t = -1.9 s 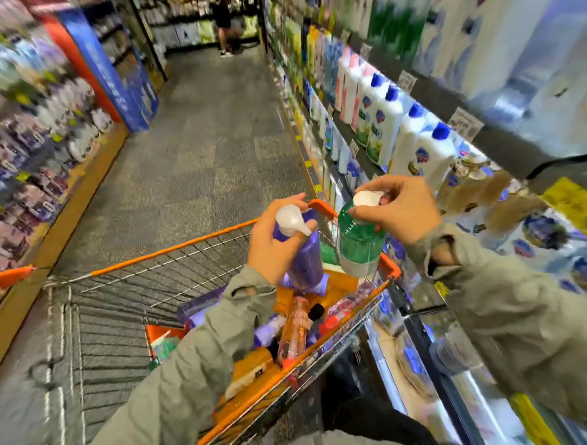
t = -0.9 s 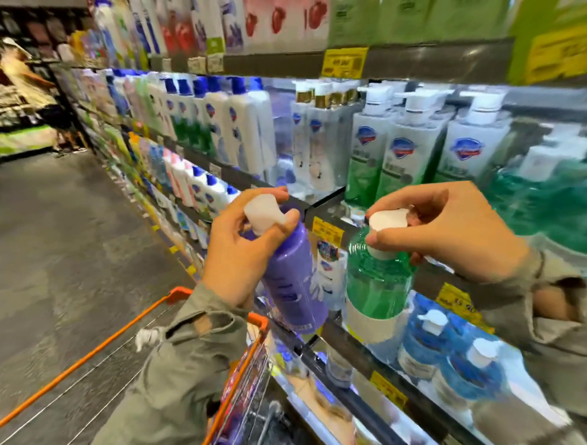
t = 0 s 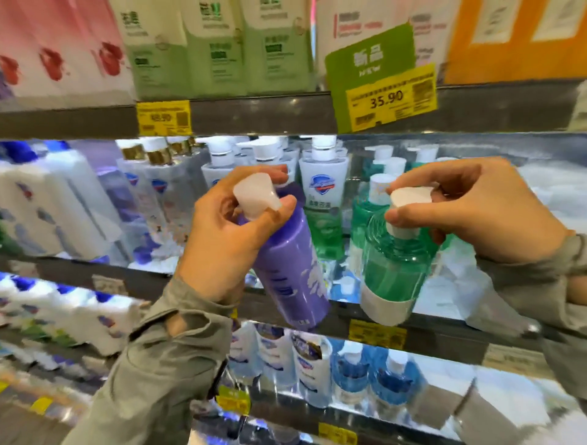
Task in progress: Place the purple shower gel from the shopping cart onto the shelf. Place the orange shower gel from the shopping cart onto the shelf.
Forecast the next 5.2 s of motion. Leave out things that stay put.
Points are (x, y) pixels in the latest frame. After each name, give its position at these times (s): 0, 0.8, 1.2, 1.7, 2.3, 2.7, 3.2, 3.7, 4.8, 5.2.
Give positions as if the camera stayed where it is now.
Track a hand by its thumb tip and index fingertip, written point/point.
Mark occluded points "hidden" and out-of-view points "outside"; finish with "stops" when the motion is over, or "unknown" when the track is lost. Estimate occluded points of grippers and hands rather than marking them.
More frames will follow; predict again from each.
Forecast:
purple floral pump bottle: (287, 261) (321, 236) (327, 232) stops
green pump bottle with white label: (397, 264) (450, 257) (453, 264) stops
green pump bottle with white label: (394, 179) (394, 179) (394, 179) (394, 179) (394, 179) (394, 179) (394, 179) (394, 179) (415, 215) (412, 218)
left hand: (293, 201)/(289, 178) (343, 191)/(342, 175) (344, 179)/(344, 169) stops
right hand: (381, 213)/(384, 188) (439, 203)/(453, 190) (445, 203)/(461, 194) (440, 196)/(463, 177) (378, 186)/(374, 173) (363, 181)/(394, 184) (397, 194)/(369, 178) (377, 183)/(387, 176) (428, 179)/(427, 174) (410, 170)/(446, 181)

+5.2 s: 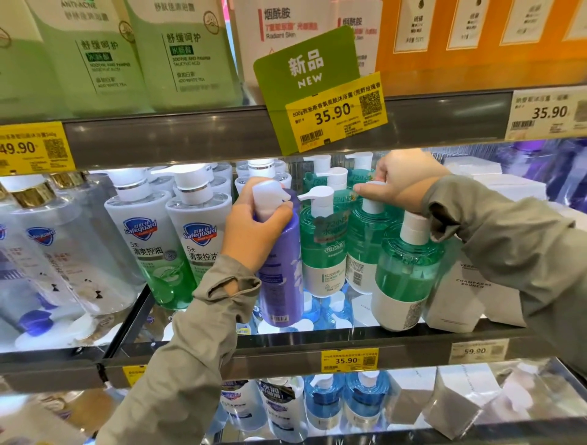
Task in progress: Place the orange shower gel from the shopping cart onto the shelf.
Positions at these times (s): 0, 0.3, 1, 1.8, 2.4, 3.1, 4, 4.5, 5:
green pump bottle with white label: (406, 274) (406, 274) (406, 274) (406, 274) (406, 274) (400, 274) (393, 275) (391, 272) (388, 271)
right hand: (352, 182)/(386, 189) (355, 184)/(361, 187) (370, 197)/(364, 192) (360, 190)/(360, 184) (354, 183)/(368, 186) (399, 223)/(398, 210) (411, 228)/(379, 208) (364, 212)/(413, 203) (384, 222)/(385, 208)

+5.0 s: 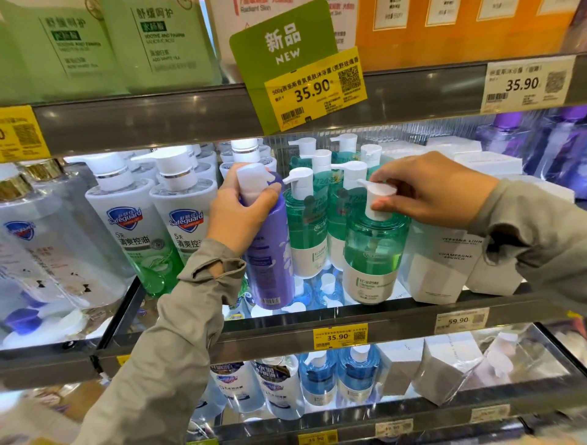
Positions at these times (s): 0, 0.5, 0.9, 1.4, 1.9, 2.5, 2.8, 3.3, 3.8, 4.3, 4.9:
left hand: (277, 185)/(267, 172) (276, 189)/(271, 170) (274, 190)/(270, 170) (279, 190)/(270, 171) (277, 189)/(268, 173) (276, 184)/(261, 174) (303, 250)/(240, 204) (291, 181)/(249, 169) (264, 187)/(254, 159) (272, 178)/(271, 158) (270, 173)/(266, 157)
right hand: (368, 201)/(369, 187) (316, 210)/(293, 155) (289, 228)/(285, 185) (288, 222)/(296, 189) (329, 215)/(322, 169) (374, 215)/(359, 186) (378, 218)/(355, 177) (368, 217)/(337, 178) (370, 214)/(333, 182) (354, 219)/(333, 190) (351, 223)/(336, 188)

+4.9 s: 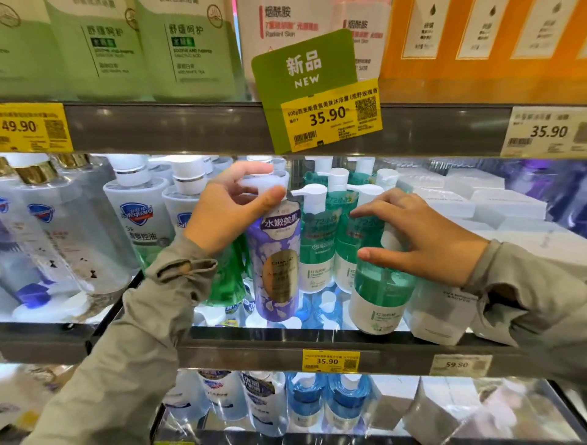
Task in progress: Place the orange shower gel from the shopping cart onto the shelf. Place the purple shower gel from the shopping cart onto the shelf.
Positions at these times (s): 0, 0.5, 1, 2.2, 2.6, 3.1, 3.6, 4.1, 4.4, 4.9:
purple floral pump bottle: (275, 256) (286, 257) (367, 294) outside outside outside outside outside outside outside
left hand: (281, 188)/(278, 172) (288, 179)/(281, 165) (374, 201)/(381, 176) outside outside outside outside outside outside outside
right hand: (355, 250)/(345, 211) (367, 254)/(354, 207) (476, 297)/(453, 231) outside outside outside outside outside outside outside

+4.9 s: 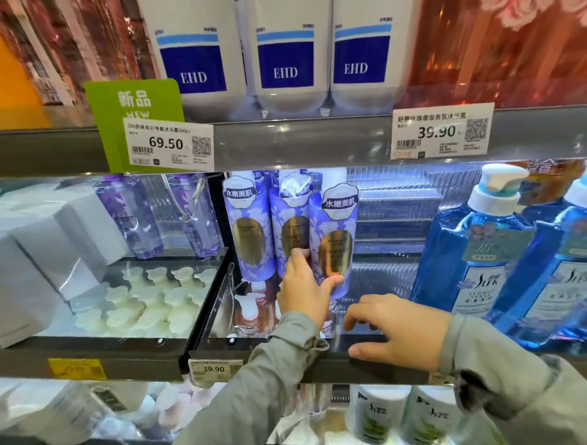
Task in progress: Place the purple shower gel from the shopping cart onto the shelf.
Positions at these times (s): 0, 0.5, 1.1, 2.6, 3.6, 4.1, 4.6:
purple floral pump bottle: (333, 239) (334, 229) (330, 218) (333, 217) hidden hidden hidden
left hand: (340, 274)/(311, 256) (349, 279)/(346, 283) (336, 262)/(335, 266) (272, 353)/(258, 322) outside outside unknown
right hand: (338, 345)/(333, 324) (341, 339)/(336, 318) (339, 336)/(334, 316) (287, 330)/(287, 306) outside outside outside

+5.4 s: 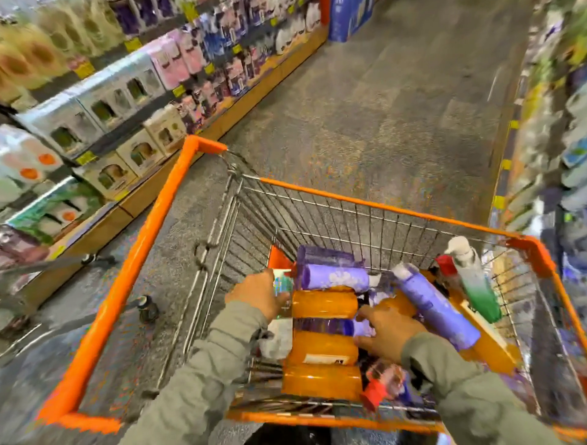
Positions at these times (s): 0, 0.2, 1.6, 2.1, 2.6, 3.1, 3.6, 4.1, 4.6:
green pump bottle with white label: (278, 321) (278, 321) (279, 311) (280, 310) (280, 313) (282, 314) (294, 293) (367, 333) outside
orange bottle with black pump: (326, 305) (326, 305) hidden hidden (324, 325) (323, 309) (342, 308) (441, 358) outside
left hand: (287, 294)/(270, 281) (290, 270)/(276, 260) (289, 282)/(286, 276) (292, 283)/(289, 276) (292, 286)/(287, 279) (295, 294)/(291, 282) (297, 285)/(296, 272) (376, 305)/(373, 292) outside
right hand: (351, 339)/(357, 318) (349, 319)/(356, 302) unknown

